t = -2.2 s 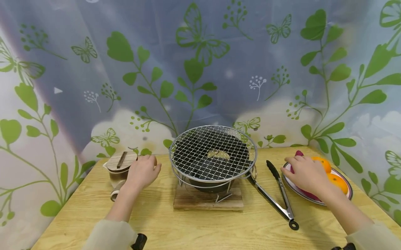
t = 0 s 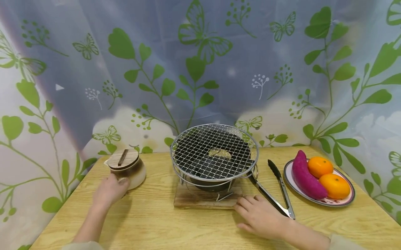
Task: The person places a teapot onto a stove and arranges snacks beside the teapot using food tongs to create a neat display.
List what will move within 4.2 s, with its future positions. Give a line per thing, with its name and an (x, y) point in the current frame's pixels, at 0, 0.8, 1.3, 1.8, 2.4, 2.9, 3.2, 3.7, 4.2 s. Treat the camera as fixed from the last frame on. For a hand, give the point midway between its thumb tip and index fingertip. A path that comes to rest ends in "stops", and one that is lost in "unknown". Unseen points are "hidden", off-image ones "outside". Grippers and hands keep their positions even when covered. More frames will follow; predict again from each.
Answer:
ceramic teapot with wooden lid: (128, 169) (128, 169) (127, 170) (128, 170) (128, 169) (130, 170) (131, 170) (130, 164) (134, 159)

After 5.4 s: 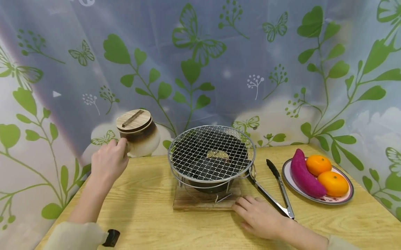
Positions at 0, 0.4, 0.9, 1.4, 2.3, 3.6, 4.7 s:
ceramic teapot with wooden lid: (138, 133) (145, 126) (155, 118) (166, 116) (193, 118) (200, 121) (201, 121)
left hand: (126, 149) (131, 143) (141, 134) (151, 129) (177, 129) (183, 131) (185, 132)

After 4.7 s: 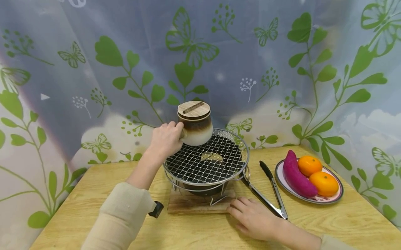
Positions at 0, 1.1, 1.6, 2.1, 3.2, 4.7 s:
left hand: (179, 135) (178, 133) (178, 132) (179, 133) (179, 132) (174, 189)

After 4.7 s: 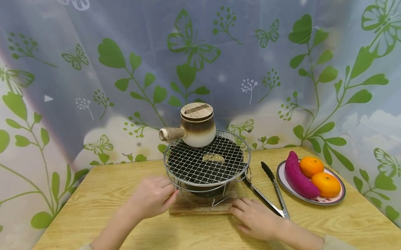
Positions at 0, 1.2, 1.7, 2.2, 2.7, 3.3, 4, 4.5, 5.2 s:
metal tongs with black tips: (269, 194) (269, 194) (269, 194) (269, 194) (269, 194) (269, 194) (270, 192) (275, 188) (282, 179)
left hand: (176, 190) (184, 206) stops
right hand: (231, 213) (239, 209) (254, 187) (260, 184) (257, 184) (255, 179) (256, 180) (263, 176) (276, 172)

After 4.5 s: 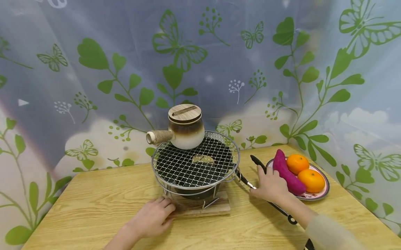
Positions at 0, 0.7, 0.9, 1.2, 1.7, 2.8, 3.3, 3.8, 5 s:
metal tongs with black tips: (264, 187) (270, 178) (274, 176) (281, 177) (293, 175) (326, 183) (326, 188) (327, 193) (329, 195)
right hand: (252, 175) (265, 170) (270, 169) (276, 170) (288, 170) (319, 177) unknown

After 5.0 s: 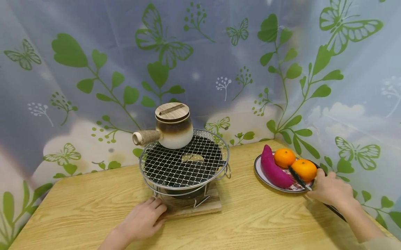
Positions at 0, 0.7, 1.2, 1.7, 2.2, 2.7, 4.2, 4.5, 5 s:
metal tongs with black tips: (314, 187) (314, 175) (295, 172) (283, 172) (277, 164) (271, 152) (231, 140) (229, 141) (227, 141)
orange: (304, 170) (299, 157) (279, 154) (266, 153) (261, 146) (253, 138) (213, 132) (210, 133) (208, 132)
right hand: (307, 179) (303, 170) (289, 167) (279, 165) (275, 156) (268, 145) (228, 135) (225, 135) (223, 135)

